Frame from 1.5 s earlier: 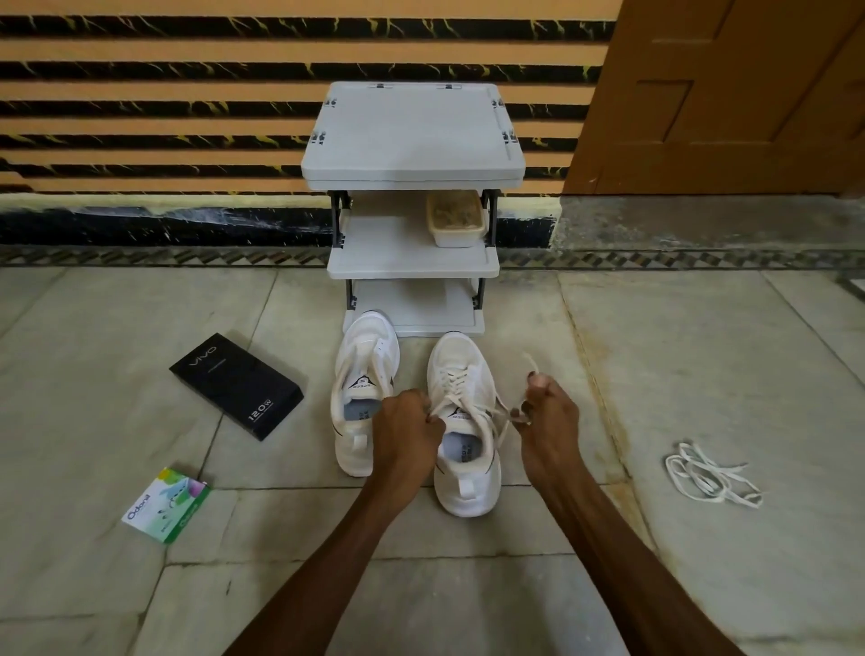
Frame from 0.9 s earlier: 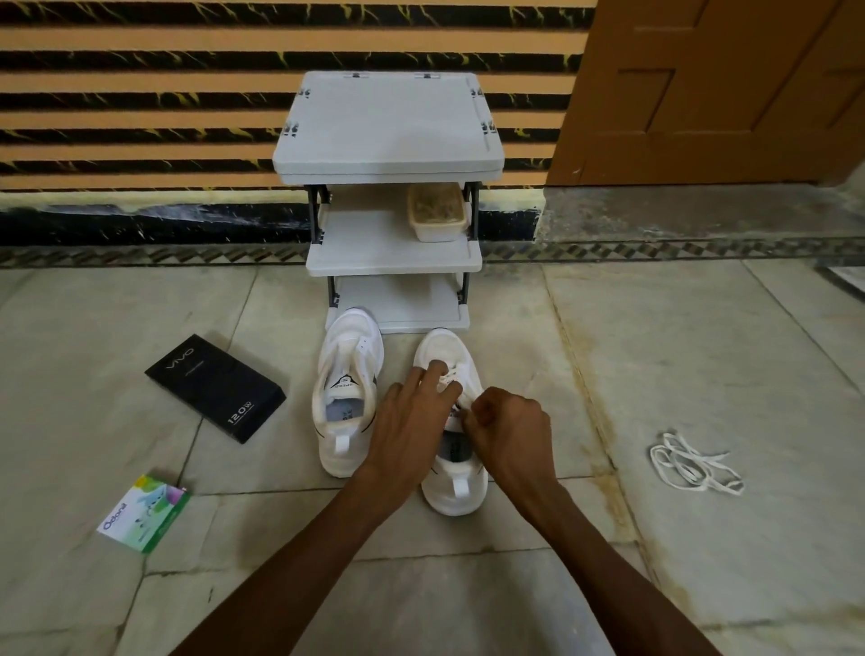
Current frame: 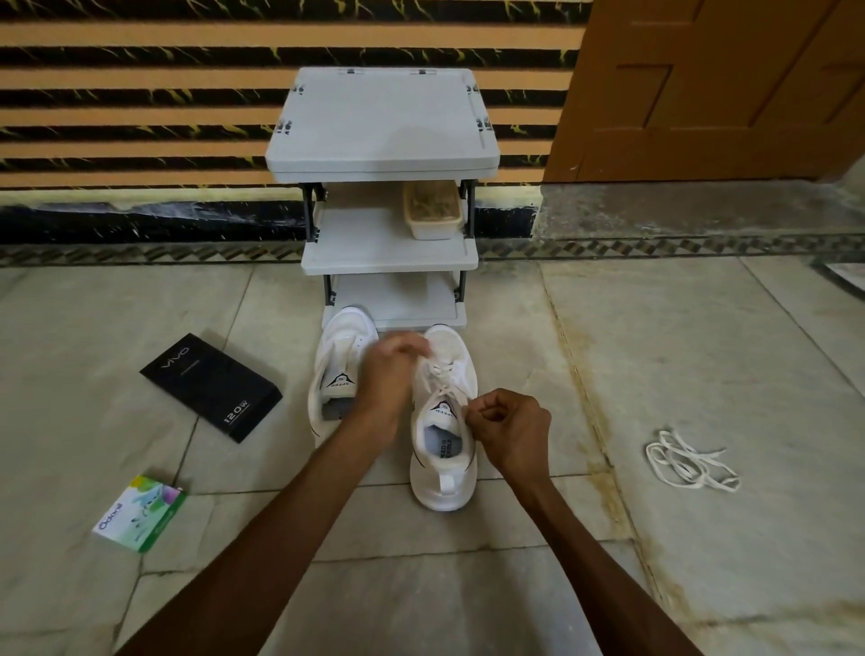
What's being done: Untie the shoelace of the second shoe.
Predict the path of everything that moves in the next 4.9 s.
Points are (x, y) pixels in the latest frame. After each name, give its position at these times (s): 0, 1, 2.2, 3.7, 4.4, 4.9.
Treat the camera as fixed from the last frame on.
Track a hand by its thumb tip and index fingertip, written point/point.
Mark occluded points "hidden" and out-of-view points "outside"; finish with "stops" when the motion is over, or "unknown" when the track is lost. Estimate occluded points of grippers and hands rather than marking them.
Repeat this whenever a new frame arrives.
left hand: (415, 348)/(434, 348) (415, 377)/(428, 387) (436, 410)/(423, 391) (415, 401)/(411, 413) (419, 402)/(413, 418) (419, 400)/(412, 408)
right hand: (467, 411)/(470, 411) (467, 408)/(470, 406) (463, 405)/(471, 415) (450, 402)/(477, 373) (460, 405)/(460, 406) (472, 370)/(470, 363)

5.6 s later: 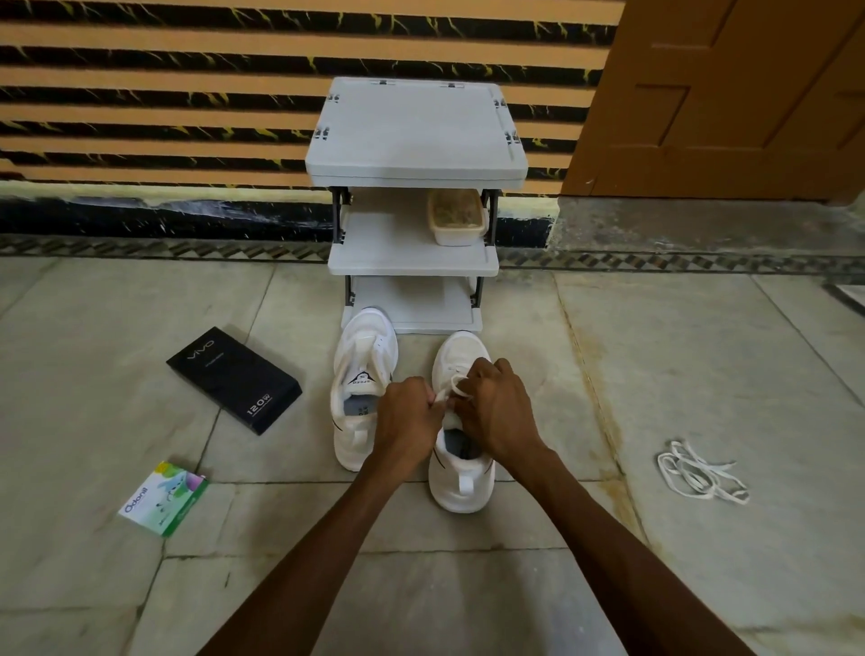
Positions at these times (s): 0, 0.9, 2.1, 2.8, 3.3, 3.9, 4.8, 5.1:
white shoelace: (456, 385) (480, 381) (456, 384) (477, 386) (482, 384) (494, 390) (467, 377) (472, 387)
left hand: (441, 393)/(431, 402) (433, 400)/(426, 408) (444, 393)/(428, 408) (438, 401)/(436, 381) (462, 401)/(467, 387) (486, 395)/(472, 409) (430, 352)/(436, 347) (459, 360)/(456, 374)
right hand: (453, 395)/(458, 384) (509, 352)/(513, 354) (451, 398)/(460, 411) (513, 375)/(512, 363) (476, 412)/(485, 423) (490, 413)/(490, 425) stops

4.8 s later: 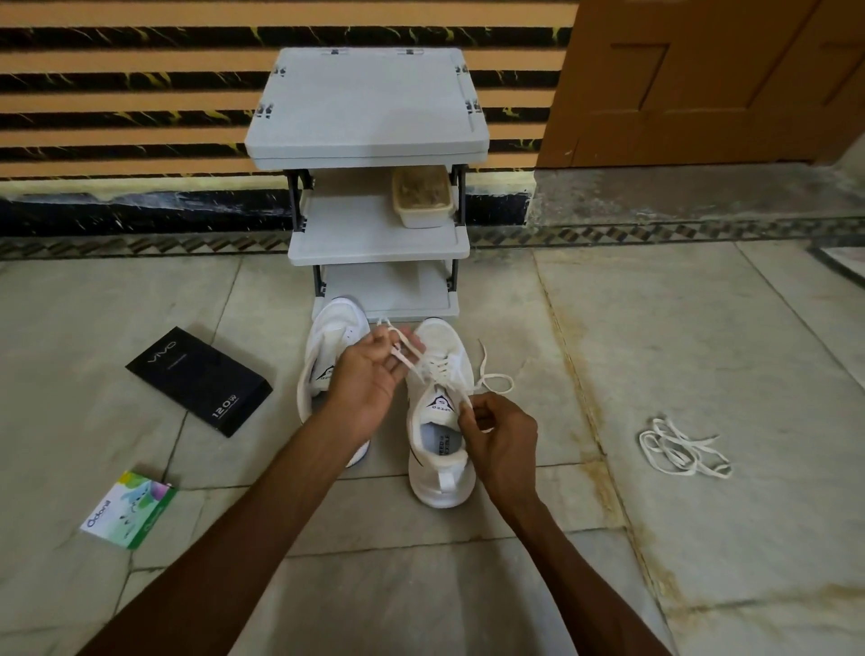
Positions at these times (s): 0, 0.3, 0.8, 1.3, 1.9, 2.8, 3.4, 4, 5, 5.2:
white shoelace: (437, 368) (444, 377) (432, 377) (425, 373) (427, 387) (463, 361) (460, 365) (450, 378) (421, 364) (416, 363)
left hand: (397, 343)/(401, 338) (429, 350)/(428, 364) (416, 384)/(399, 347) (406, 386)/(393, 359) (413, 387)/(398, 361) (406, 388)/(395, 369) (406, 388)/(398, 370) (445, 388)/(444, 384) (371, 301)/(374, 301) (381, 324)/(388, 325)
right hand: (465, 403)/(463, 409) (466, 402)/(465, 412) (458, 388)/(471, 414) (440, 419)/(425, 392) (422, 399)/(424, 374) (511, 329)/(519, 318) (486, 325)/(480, 320) (463, 391)/(463, 402) stops

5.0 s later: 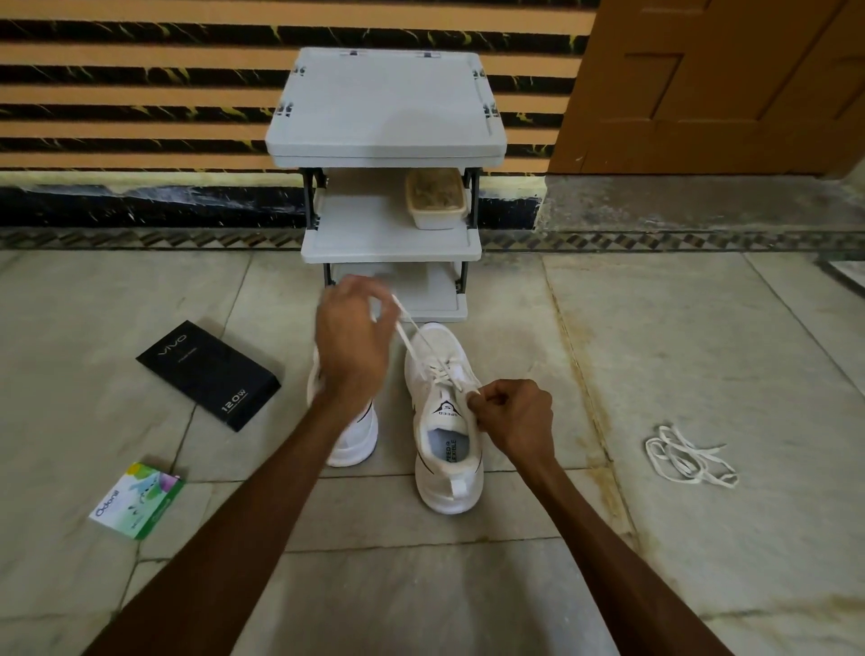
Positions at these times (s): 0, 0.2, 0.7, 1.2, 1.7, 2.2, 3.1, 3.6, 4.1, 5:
white shoelace: (432, 365) (426, 364) (431, 368) (423, 367) (437, 374) (425, 372) (427, 383) (466, 382) (465, 378) (452, 372)
left hand: (385, 301)/(387, 301) (393, 324)/(400, 325) (410, 328)/(411, 334) (381, 317)/(359, 297) (408, 384)/(384, 330) (415, 386)/(397, 340) (422, 389)/(399, 338) (419, 394)/(397, 347) (420, 388)/(415, 364) (413, 324)/(415, 339)
right hand: (472, 393)/(473, 399) (471, 393)/(473, 399) (471, 392)/(473, 398) (472, 393)/(473, 400) (491, 405)/(480, 415) (441, 418)/(437, 372) (438, 377)/(439, 373) (474, 328)/(460, 332) (485, 312)/(482, 302) (480, 402)/(477, 410)

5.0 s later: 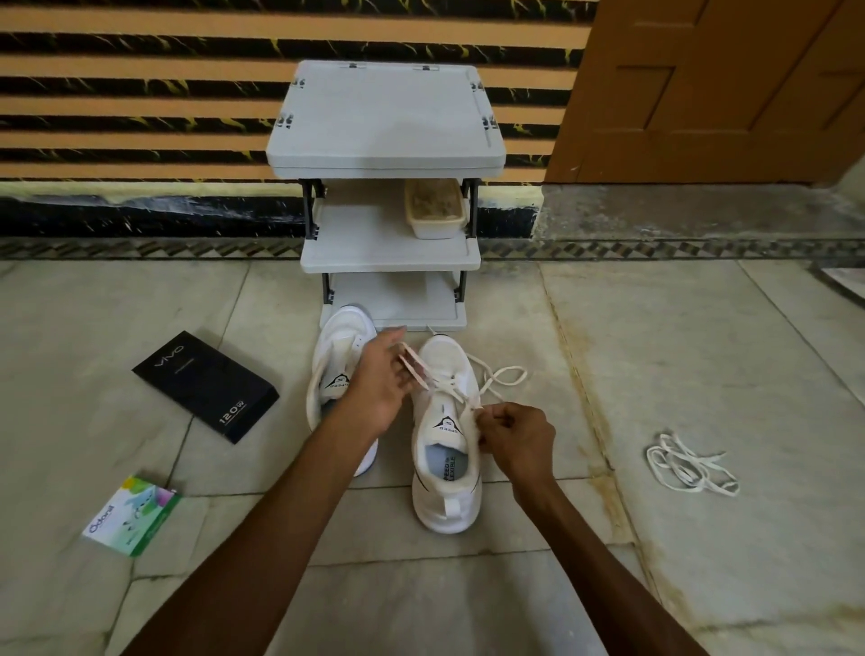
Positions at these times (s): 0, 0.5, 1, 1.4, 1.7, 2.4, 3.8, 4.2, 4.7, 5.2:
white shoelace: (453, 381) (452, 380) (452, 382) (454, 384) (453, 383) (432, 392) (431, 389) (453, 368) (436, 383) (450, 383)
left hand: (414, 333)/(416, 349) (413, 332)/(434, 322) (421, 326)/(432, 329) (421, 333)/(426, 342) (445, 397)/(409, 346) (423, 395)/(399, 346) (427, 393)/(401, 346) (425, 395)/(404, 349) (424, 395)/(400, 351) (432, 397)/(447, 367)
right hand: (482, 412)/(478, 420) (481, 411)/(478, 417) (482, 408)/(478, 415) (484, 409)/(479, 418) (459, 397)/(469, 416) (448, 421)/(442, 388) (438, 392)/(437, 392) (479, 343)/(475, 341) (446, 372)/(446, 374) (466, 372)/(476, 371)

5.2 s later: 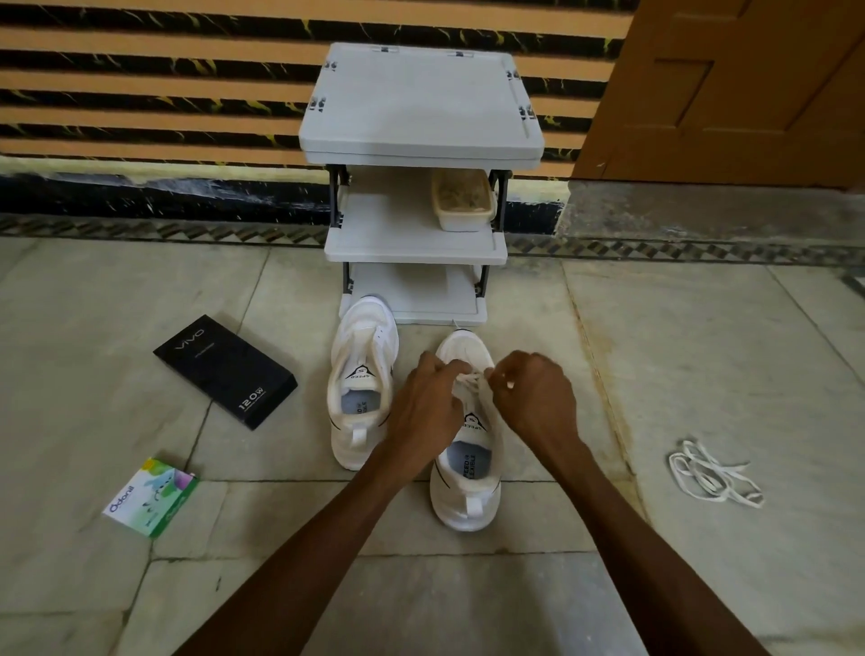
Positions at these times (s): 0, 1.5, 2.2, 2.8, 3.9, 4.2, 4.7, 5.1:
white shoelace: (473, 379) (478, 373) (472, 365) (456, 375) (460, 372) (492, 372) (487, 368) (451, 380)
left hand: (454, 393)/(470, 362) (444, 329)/(452, 335) (457, 380)/(429, 341) (439, 395)/(421, 358) (446, 393)/(429, 357) (440, 396)/(426, 361) stops
right hand: (490, 368)/(500, 368) (504, 409)/(508, 432) (478, 391)/(487, 400) (481, 399)/(477, 365) (481, 356)/(475, 351) (507, 329)/(506, 316) (501, 308)/(494, 303) (454, 384)/(459, 379)

